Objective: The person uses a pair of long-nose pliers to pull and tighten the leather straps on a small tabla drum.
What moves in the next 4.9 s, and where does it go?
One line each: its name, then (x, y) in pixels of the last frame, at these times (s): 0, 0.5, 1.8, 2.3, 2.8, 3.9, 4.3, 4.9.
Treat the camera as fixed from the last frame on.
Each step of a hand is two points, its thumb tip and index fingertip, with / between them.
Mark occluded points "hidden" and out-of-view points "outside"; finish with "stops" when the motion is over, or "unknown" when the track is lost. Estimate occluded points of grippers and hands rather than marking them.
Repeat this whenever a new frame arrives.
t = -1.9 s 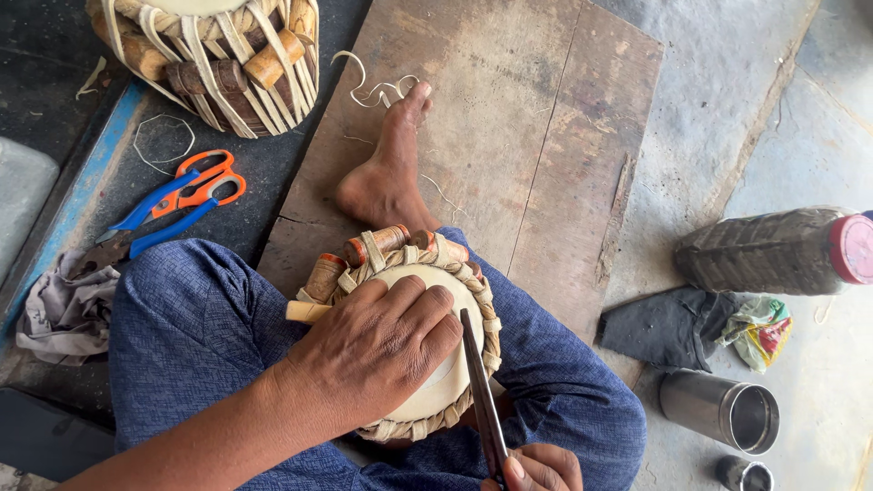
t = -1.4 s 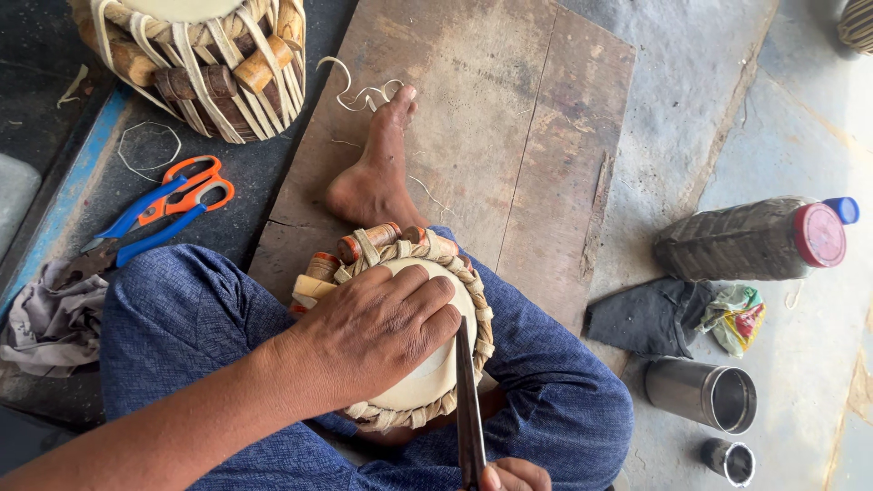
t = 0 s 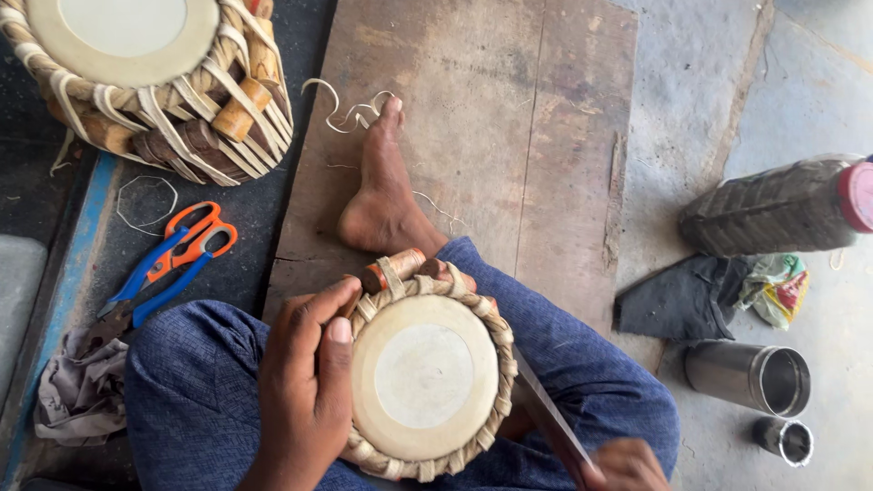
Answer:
small tabla drum: (421, 371) (425, 359) (423, 340) (423, 343) (421, 343) (415, 351) stops
long-nose metal pliers tool: (557, 426) (581, 397) (514, 364) (510, 368) (504, 377) (498, 405) (494, 410) (585, 403)
flat wooden stick: hidden hidden (305, 389) (309, 365) (309, 354) (314, 328) (318, 319) (189, 314)
left hand: (343, 324)/(348, 287) (343, 303)/(342, 263) (444, 353)/(441, 306) (444, 345)/(443, 309) (449, 352)/(445, 316) (446, 363)/(450, 334) (445, 359)/(452, 331) (351, 257)/(381, 221)
right hand: (585, 464)/(595, 455) (609, 452)/(618, 432) (536, 407)/(559, 388) (534, 416)/(555, 401) (526, 436)/(551, 422) (508, 470)/(531, 460) (497, 483)/(520, 471) (587, 465)/(613, 450)

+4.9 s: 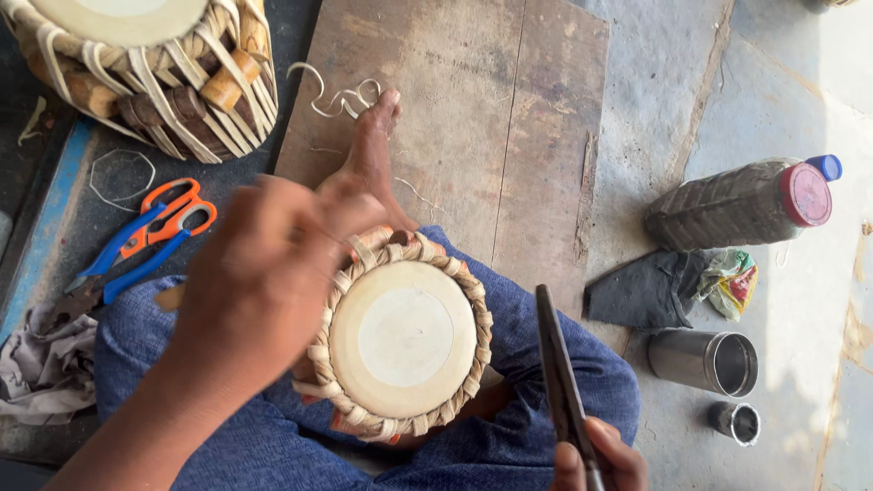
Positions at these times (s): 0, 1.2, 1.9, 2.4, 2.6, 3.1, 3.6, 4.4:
small tabla drum: (401, 336) (424, 336) (404, 321) (414, 317) (413, 316) (410, 316) (407, 317) (405, 320)
long-nose metal pliers tool: (565, 389) (520, 302) (548, 339) (496, 337) (496, 334) (493, 334) (490, 338) (485, 353)
flat wooden stick: (170, 297) hidden (288, 385) (294, 382) (294, 380) (295, 369) (293, 359) (293, 342)
left hand: (338, 241)/(370, 205) (345, 292)/(354, 259) (412, 331)/(412, 289) (431, 334)/(425, 287) (430, 335)/(424, 284) (426, 325)/(422, 287) (428, 326)/(424, 293) (434, 327)/(428, 294)
right hand: (567, 448)/(592, 433) (541, 328)/(538, 301) (566, 390)/(589, 361) (524, 376)/(542, 356) (520, 374)/(539, 353) (518, 373)/(536, 356) (514, 384)/(536, 366) (506, 408)/(529, 393)

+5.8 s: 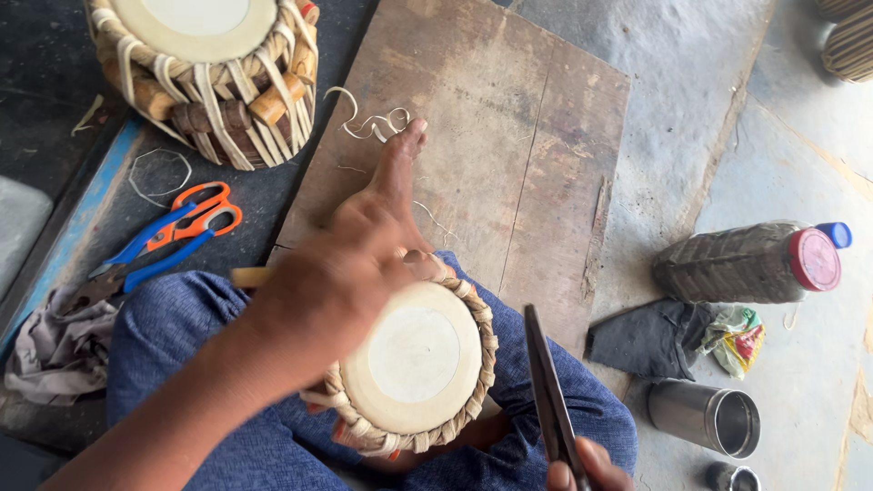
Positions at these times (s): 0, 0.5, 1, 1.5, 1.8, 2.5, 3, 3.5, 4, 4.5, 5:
small tabla drum: (406, 355) (419, 354) (420, 342) (421, 335) (430, 334) (426, 337) (422, 339) (418, 343) (411, 344) (413, 340) (432, 341)
long-nose metal pliers tool: (554, 404) (528, 342) (586, 345) (510, 372) (507, 370) (497, 373) (489, 386) (484, 401) (473, 424) (536, 366) (538, 296)
flat wooden stick: (251, 277) (259, 331) (266, 381) (304, 365) (309, 363) (312, 350) (312, 338) (313, 326) (318, 299) (374, 235) hidden
left hand: (403, 282)/(425, 260) (360, 290)/(368, 258) (408, 369)/(416, 344) (435, 354)/(441, 308) (437, 350)/(445, 304) (440, 347)/(443, 313) (439, 350)/(442, 315) (434, 354)/(445, 322) (443, 351)/(442, 335) (364, 247)/(377, 220) (358, 321)/(364, 290)
right hand: (560, 453)/(575, 437) (552, 371)/(543, 343) (615, 381)/(609, 353) (525, 421)/(556, 397) (524, 418)/(550, 395) (516, 423)/(538, 407) (505, 448)/(532, 428) (494, 466)/(522, 452) (494, 475)/(518, 463) (555, 402)/(557, 367) (549, 317)/(559, 294)

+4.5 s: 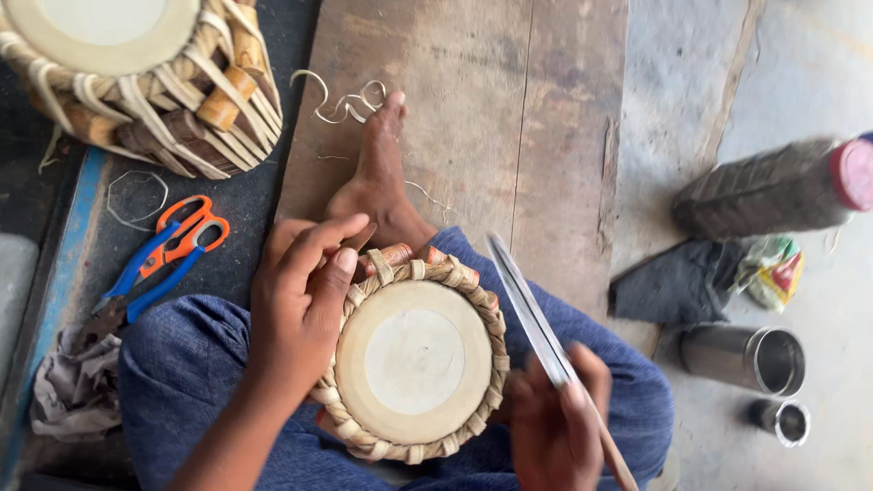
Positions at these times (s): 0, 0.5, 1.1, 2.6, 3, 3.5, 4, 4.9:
small tabla drum: (411, 356) (433, 366) (429, 345) (433, 341) (432, 339) (431, 340) (427, 341) (424, 343)
long-nose metal pliers tool: (552, 355) (549, 282) (531, 261) (519, 357) (518, 353) (522, 357) (517, 367) (508, 380)
flat wooden stick: (359, 239) hidden hidden (313, 391) (315, 387) (316, 378) (314, 365) (316, 346)
left hand: (350, 252)/(360, 222) (353, 334)/(355, 300) (386, 433)/(398, 399) (446, 349)/(445, 305) (446, 349)/(445, 307) (447, 346)/(445, 309) (451, 348)/(448, 317) (451, 357)/(455, 316)
right hand: (576, 392)/(576, 353) (562, 305)/(572, 277) (537, 271)/(543, 250) (550, 409)/(574, 378) (550, 404)/(570, 378) (550, 405)/(570, 385) (543, 417)/(564, 398) (531, 443)/(555, 427)

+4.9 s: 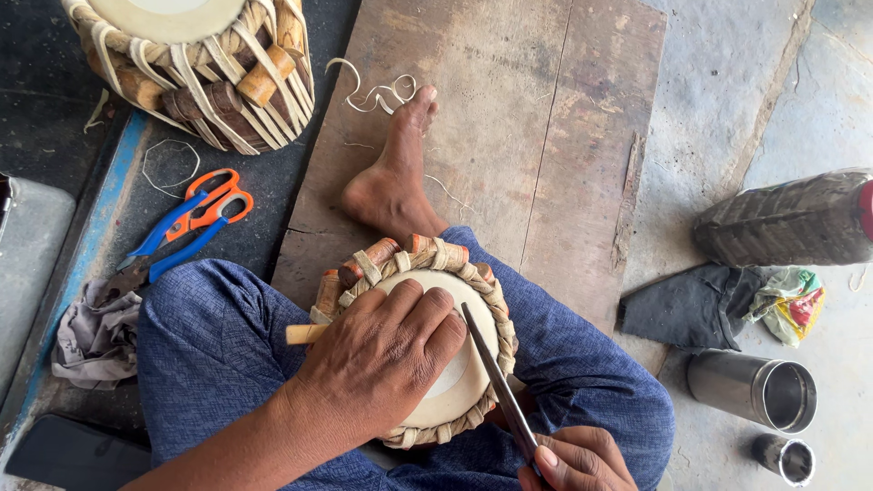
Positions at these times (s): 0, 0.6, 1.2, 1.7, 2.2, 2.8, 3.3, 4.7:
long-nose metal pliers tool: (502, 390) (500, 407) (493, 424) (538, 344) (539, 389) (528, 374) (524, 376) (509, 402)
flat wooden stick: (307, 334) (313, 318) (324, 291) (324, 300) (296, 375) (301, 380) (309, 367) (317, 317)
left hand: (442, 359)/(450, 318) (444, 358)/(450, 331) (445, 359)/(456, 333) (450, 348)/(452, 326) (426, 352)/(431, 314) (441, 350)/(440, 311) (444, 351)/(445, 308) (448, 351)/(452, 325)
right hand: (520, 457)/(545, 443) (510, 477)/(532, 463) outside/(530, 481) (546, 375)/(551, 344) (542, 426)/(572, 405) (556, 427)/(573, 400) (552, 421)/(575, 407) (515, 469)/(544, 459)

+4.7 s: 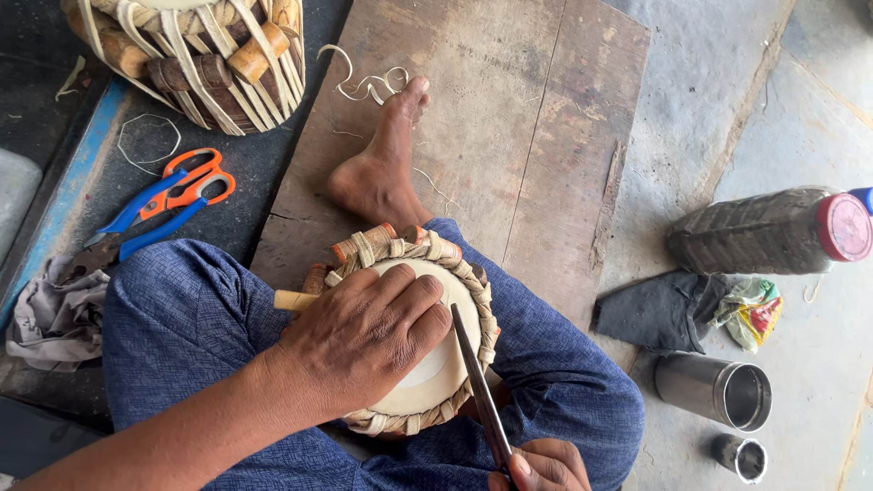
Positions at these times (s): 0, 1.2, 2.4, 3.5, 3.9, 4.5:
long-nose metal pliers tool: (484, 396) (536, 338) (509, 377) (495, 388) (492, 400) (484, 409)
flat wooden stick: (296, 301) (292, 351) (288, 342) (303, 304) (311, 294) (324, 278)
left hand: (428, 340)/(433, 314) (422, 340)/(424, 311) (424, 333)/(425, 299) (431, 335)/(439, 306) (436, 344)/(443, 315) (436, 345)/(457, 316)
right hand: (488, 462)/(517, 451) (547, 367)/(564, 342) (528, 425)/(548, 407) (505, 446)/(533, 437) (492, 460)/(523, 455) (475, 477)/(508, 477)

